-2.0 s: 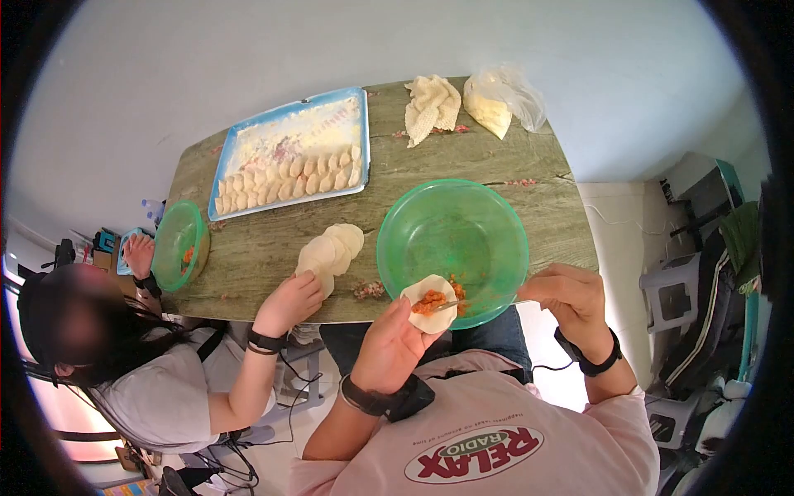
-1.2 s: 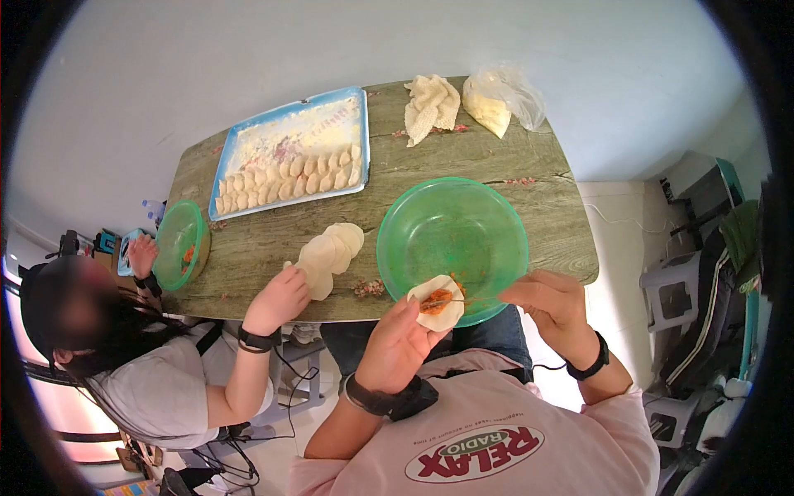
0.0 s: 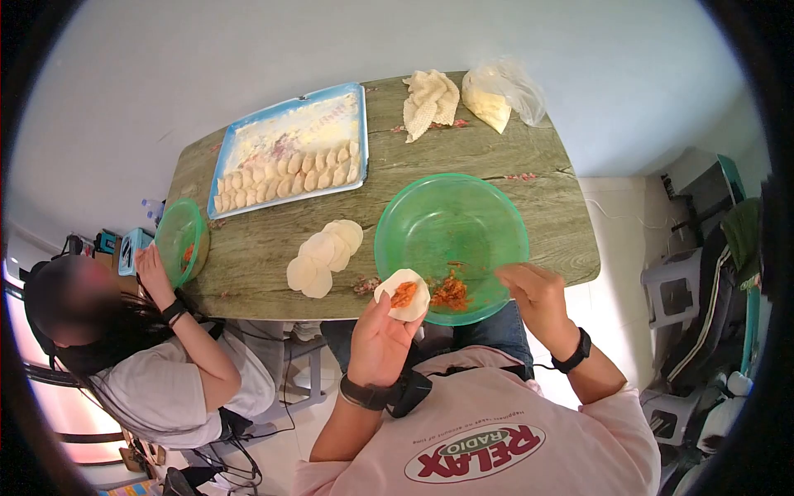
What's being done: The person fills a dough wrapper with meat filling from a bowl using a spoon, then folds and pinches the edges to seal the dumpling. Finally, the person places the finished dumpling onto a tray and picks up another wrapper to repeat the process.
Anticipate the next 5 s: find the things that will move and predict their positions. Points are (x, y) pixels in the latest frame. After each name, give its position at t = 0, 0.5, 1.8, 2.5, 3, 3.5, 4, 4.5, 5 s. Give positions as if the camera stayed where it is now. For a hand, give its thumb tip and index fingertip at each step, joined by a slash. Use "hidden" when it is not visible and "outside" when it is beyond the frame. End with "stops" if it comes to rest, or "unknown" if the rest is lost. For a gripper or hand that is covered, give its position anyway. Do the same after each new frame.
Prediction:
metal spoon: (479, 275) (484, 267) (457, 262) (486, 264) (474, 303) (459, 311) (465, 314) (472, 320) (472, 320)
right hand: (509, 289)/(500, 280) (512, 272)/(507, 261) (483, 259)/(476, 257) (515, 265)/(510, 259) (509, 315)/(496, 305) (483, 337)/(479, 324) (471, 350)/(464, 322) (490, 341)/(484, 308) (492, 321)/(494, 303)

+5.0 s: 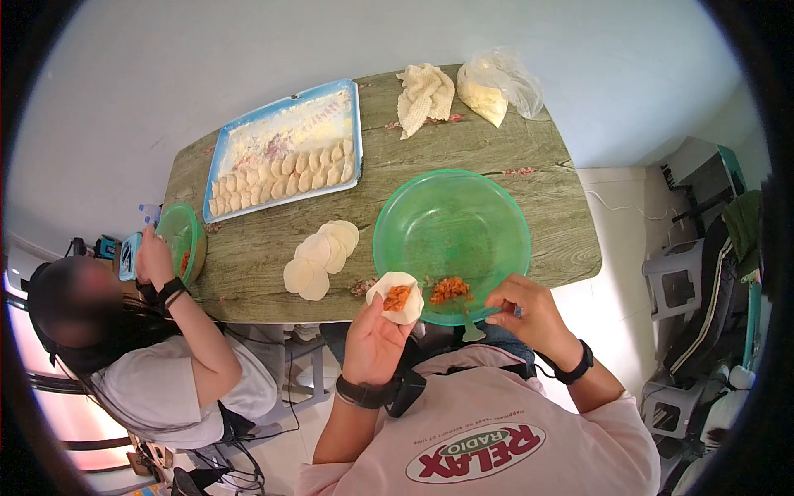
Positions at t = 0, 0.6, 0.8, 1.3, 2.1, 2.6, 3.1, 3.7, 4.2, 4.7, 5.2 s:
round dough wrapper with filling: (396, 298) (416, 286) (424, 288) (423, 299) (418, 296) (415, 293) (430, 300) (432, 307) (439, 310) stops
left hand: (374, 295)/(394, 278) (429, 319)/(420, 267) (435, 317)/(427, 269) (432, 321)/(426, 282) unknown
right hand: (491, 323)/(493, 304) (491, 293)/(494, 280) (486, 298)/(489, 286) (533, 265)/(533, 263) (537, 252)/(535, 251) (512, 273)/(512, 267) (468, 316)/(460, 282) (463, 315)/(462, 296) (467, 313)/(469, 303) stops

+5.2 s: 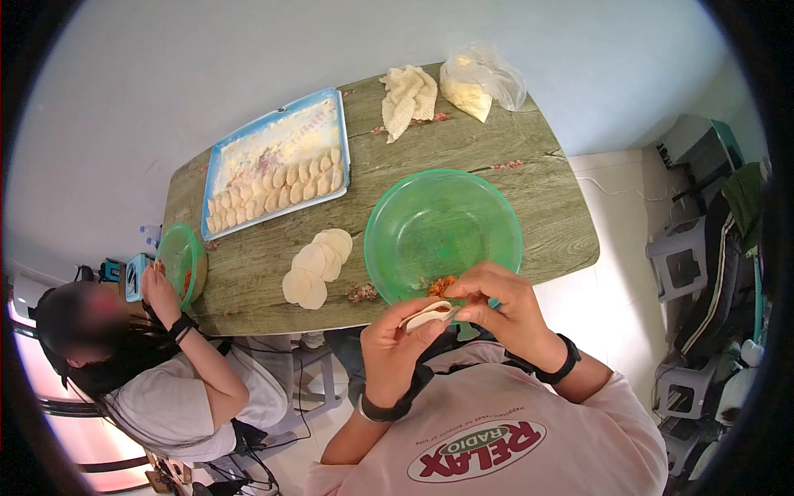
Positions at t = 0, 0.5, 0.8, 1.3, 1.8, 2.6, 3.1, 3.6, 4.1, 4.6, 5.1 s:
round dough wrapper with filling: (428, 316) (427, 317) (427, 320) (428, 322) (430, 323) (449, 296) (449, 305) (453, 299) (450, 304) (451, 313) (452, 315)
left hand: (440, 323)/(434, 300) (441, 325)/(435, 300) (442, 326)/(435, 299) (446, 327)/(433, 292) (450, 325)/(434, 287) (435, 321)/(422, 292) (421, 314)/(415, 309) (424, 320)/(417, 310) (423, 318)/(413, 303) (425, 318)/(416, 313) (430, 319)/(421, 314)
right hand: (457, 309)/(462, 301) (455, 311)/(460, 301) (447, 313)/(454, 307) (449, 316)/(457, 308) (450, 316)/(454, 307) (458, 312)/(441, 284) (454, 318)/(439, 296) (460, 311)/(446, 289) (457, 317)/(443, 295) (450, 331)/(436, 305) (450, 331)/(438, 304)

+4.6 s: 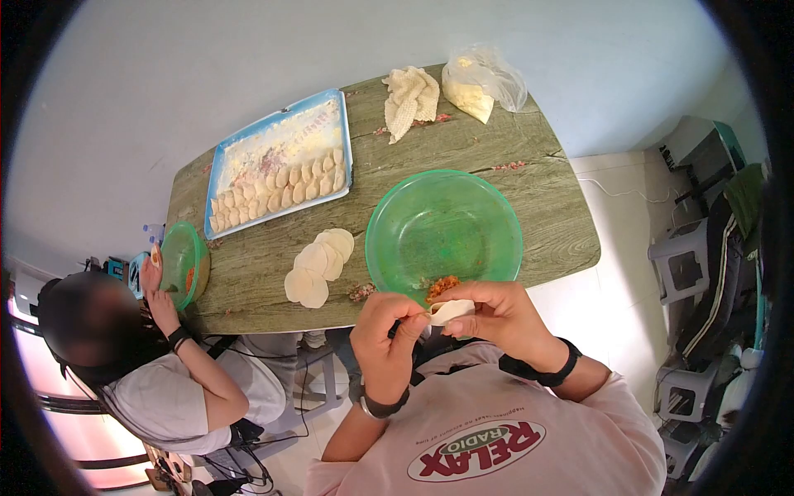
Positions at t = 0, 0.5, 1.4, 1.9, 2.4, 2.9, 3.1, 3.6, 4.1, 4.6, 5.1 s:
round dough wrapper with filling: (450, 311) (452, 313) (455, 317) (455, 320) (455, 323) (453, 325) (452, 321) (437, 308) (436, 314) (427, 308) (425, 309)
left hand: (425, 316)/(416, 311) (430, 317)/(421, 312) (438, 320)/(426, 316) (438, 322)/(428, 317) (443, 323)/(434, 318) (444, 322)/(433, 318) (441, 320)/(430, 303) (437, 324)/(430, 297) (432, 325)/(427, 301) (422, 318)/(419, 296) (420, 318)/(417, 296)
right hand: (449, 329)/(436, 303) (449, 329)/(438, 302) (450, 332)/(434, 288) (448, 336)/(429, 291) (445, 338)/(427, 291) (443, 339)/(423, 292) (444, 335)/(427, 284) (456, 305)/(449, 287) (456, 299)/(455, 296) (454, 303)/(458, 303) (454, 308)/(459, 304)

